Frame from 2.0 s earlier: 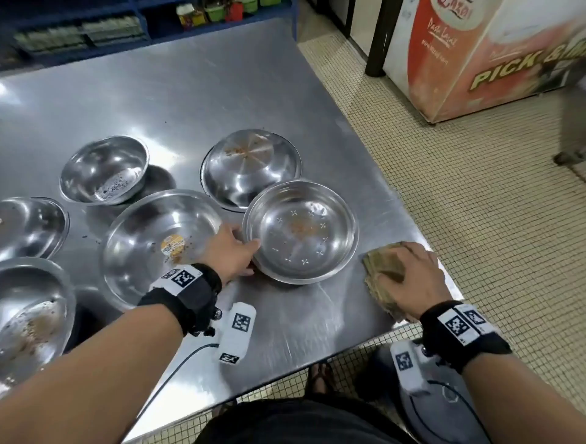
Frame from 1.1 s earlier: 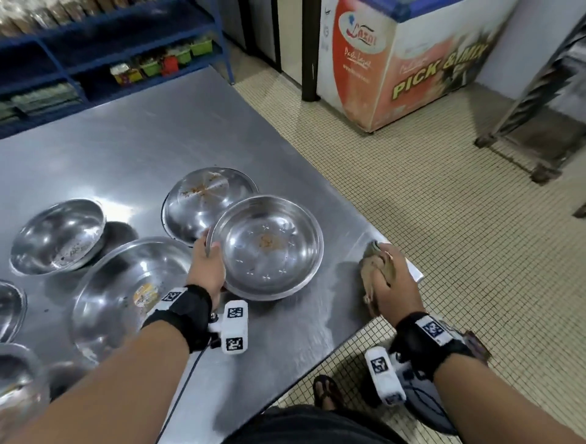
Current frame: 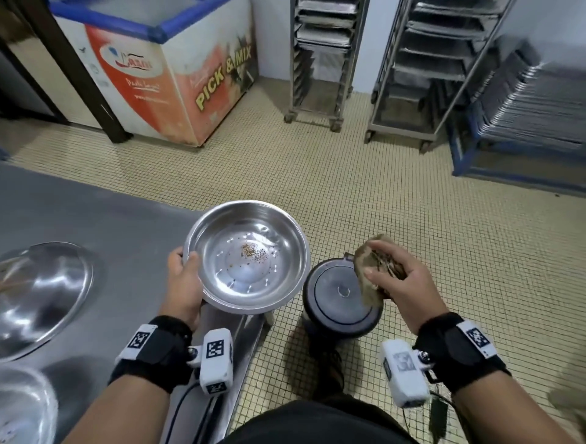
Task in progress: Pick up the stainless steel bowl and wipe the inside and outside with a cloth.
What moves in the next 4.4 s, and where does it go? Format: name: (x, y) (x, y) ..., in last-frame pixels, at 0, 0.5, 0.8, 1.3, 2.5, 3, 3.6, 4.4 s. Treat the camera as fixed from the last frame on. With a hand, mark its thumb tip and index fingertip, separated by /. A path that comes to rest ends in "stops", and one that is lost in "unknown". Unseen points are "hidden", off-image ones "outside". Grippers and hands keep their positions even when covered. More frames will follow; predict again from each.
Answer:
stainless steel bowl: (247, 256) (290, 219) (294, 219) (289, 236) (336, 211) (346, 201) (324, 199) (320, 208)
khaki cloth: (375, 270) (402, 211) (402, 220) (405, 257) (396, 213) (353, 175) (342, 184) (326, 202)
left hand: (199, 252)/(200, 246) (251, 209)/(252, 202) (255, 205)/(258, 196) (250, 216)/(261, 222) (299, 189)/(305, 182) (314, 177)/(326, 175) (287, 167)/(298, 164) (291, 174)/(301, 169)
right hand: (367, 272)/(369, 246) (399, 211)/(399, 191) (405, 209)/(404, 194) (406, 254)/(412, 231) (395, 199)/(389, 189) (353, 172)/(346, 165) (346, 186)/(333, 177) (332, 214)/(317, 201)

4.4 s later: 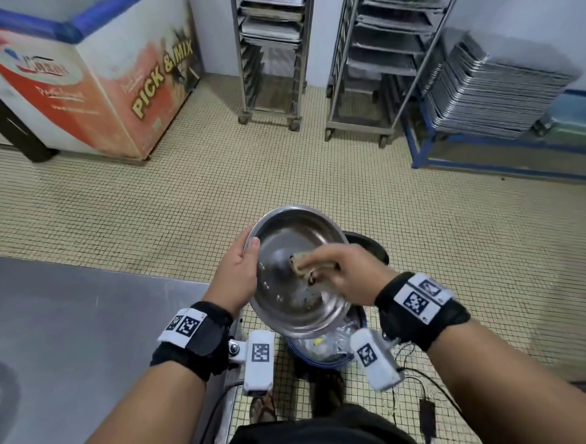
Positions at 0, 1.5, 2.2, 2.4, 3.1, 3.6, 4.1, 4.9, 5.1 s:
stainless steel bowl: (299, 271) (341, 254) (336, 233) (329, 228) (336, 222) (316, 218) (319, 228) (328, 230) (330, 238)
khaki cloth: (306, 266) (359, 266) (324, 269) (344, 266) (327, 239) (342, 275) (358, 215) (312, 267) (336, 267)
left hand: (257, 234)/(269, 223) (302, 222)/(300, 211) (308, 197)/(303, 183) (300, 195)/(293, 182) (297, 195)/(297, 183) (280, 200)/(284, 183) (277, 211)/(279, 194) (283, 206)/(283, 191) (286, 212)/(281, 197)
right hand: (314, 280)/(295, 268) (352, 254)/(343, 259) (333, 270)/(318, 265) (347, 268)/(338, 266) (330, 242)/(319, 235) (351, 281)/(340, 279) (363, 223)/(351, 212) (322, 272)/(306, 268) (344, 265)/(330, 259)

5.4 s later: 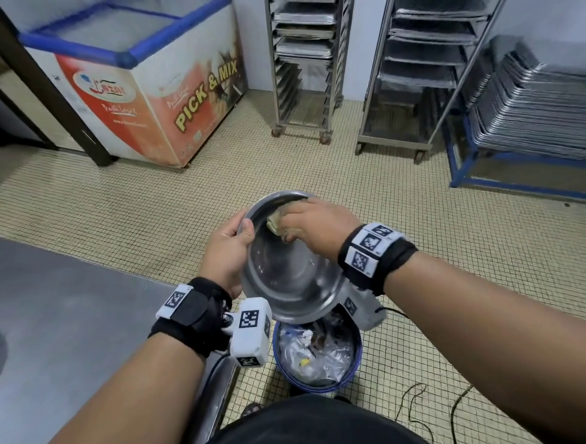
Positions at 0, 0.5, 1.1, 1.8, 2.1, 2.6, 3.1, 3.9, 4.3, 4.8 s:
stainless steel bowl: (292, 257) (282, 240) (264, 230) (267, 237) (256, 231) (280, 249) (266, 239) (291, 255) (278, 249) (282, 239)
khaki cloth: (277, 222) (266, 277) (320, 249) (301, 285) (326, 257) (297, 284) (311, 245) (302, 186) (323, 204) (347, 220)
left hand: (247, 221)/(262, 211) (244, 215)/(248, 199) (221, 208)/(226, 190) (234, 211)/(236, 194) (215, 213)/(217, 193) (246, 220)/(249, 203) (222, 222)/(221, 201) (245, 220)/(260, 209) (230, 218)/(244, 203) (231, 200)/(245, 208)
right hand: (288, 231)/(276, 228) (264, 275)/(259, 274) (322, 251)/(311, 239) (314, 293)/(300, 288) (334, 262)/(320, 252) (301, 286)/(288, 278) (315, 256)/(301, 243) (306, 196)/(299, 184) (323, 207)/(316, 194) (347, 203)/(342, 198)

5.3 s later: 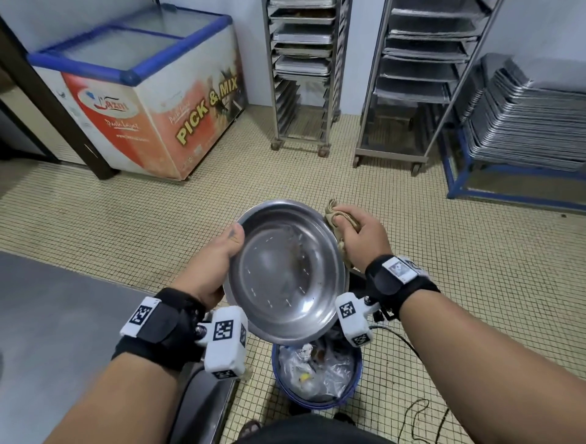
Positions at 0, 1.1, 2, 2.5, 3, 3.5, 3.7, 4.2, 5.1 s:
stainless steel bowl: (287, 271) (283, 246) (285, 252) (256, 245) (276, 249) (274, 241) (277, 244) (277, 245) (283, 243)
khaki cloth: (338, 224) (289, 262) (295, 268) (324, 280) (345, 255) (335, 261) (333, 270) (340, 252) (336, 269)
left hand: (244, 223)/(264, 228) (251, 216)/(261, 203) (249, 226)/(265, 214) (209, 228)/(215, 208) (231, 219)/(234, 227) (219, 230)/(239, 227) (236, 240)/(236, 232) (224, 227)/(246, 227) (244, 235)/(248, 235)
right hand: (338, 217)/(331, 209) (297, 266)/(280, 258) (303, 273)/(291, 263) (328, 282)/(320, 280) (351, 232)/(345, 224) (337, 249)/(331, 243) (340, 258)/(334, 252) (338, 245)/(334, 241) (339, 259)/(336, 257)

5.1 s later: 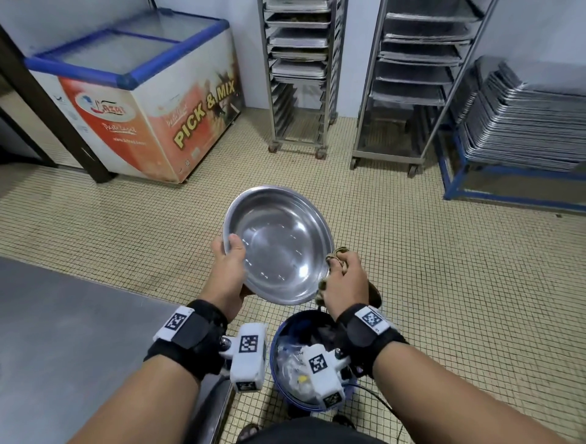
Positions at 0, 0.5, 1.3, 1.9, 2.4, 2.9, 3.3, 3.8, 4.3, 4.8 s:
stainless steel bowl: (278, 244) (274, 246) (274, 233) (278, 252) (256, 234) (275, 235) (277, 237) (257, 230) (284, 243) (262, 242)
khaki cloth: (331, 270) (338, 245) (341, 239) (340, 252) (308, 284) (298, 223) (259, 283) (338, 276) (285, 276) (326, 286)
left hand: (240, 237)/(244, 238) (217, 209)/(243, 221) (223, 222)/(227, 221) (222, 246)/(241, 248) (203, 230)/(208, 228) (232, 218)/(239, 195) (237, 214)/(242, 197) (211, 223)/(214, 215) (256, 209)/(265, 191) (214, 225)/(223, 214)
right hand: (334, 260)/(331, 258) (338, 239)/(334, 237) (338, 229)/(335, 229) (342, 246)/(338, 245) (311, 265)/(307, 269) (301, 235)/(287, 218) (261, 282)/(249, 280) (335, 262)/(328, 256) (293, 286)/(275, 277) (326, 285)/(316, 283)

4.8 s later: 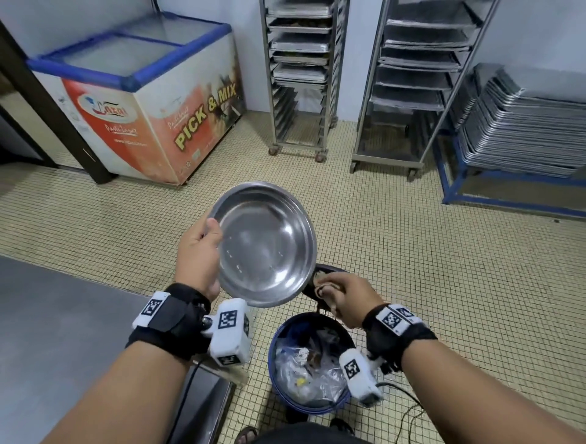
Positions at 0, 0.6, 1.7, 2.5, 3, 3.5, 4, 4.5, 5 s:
stainless steel bowl: (262, 244) (300, 236) (298, 250) (283, 263) (283, 263) (284, 262) (277, 267) (295, 260) (297, 250)
khaki cloth: (325, 287) (369, 276) (350, 251) (299, 226) (304, 220) (309, 218) (295, 229) (332, 227) (340, 226)
left hand: (215, 225)/(224, 215) (264, 276)/(249, 197) (265, 233)/(273, 248) (264, 222)/(281, 218) (265, 223)/(278, 213) (271, 225)/(286, 214) (267, 227)/(286, 221) (261, 225)/(281, 225) (259, 219)/(267, 252)
right hand: (325, 287)/(315, 284) (369, 245)/(358, 240) (356, 230)/(351, 220) (298, 242)/(295, 207) (293, 231)/(295, 210) (299, 219)/(298, 208) (288, 235)/(283, 221) (330, 204)/(324, 201) (335, 191)/(329, 197)

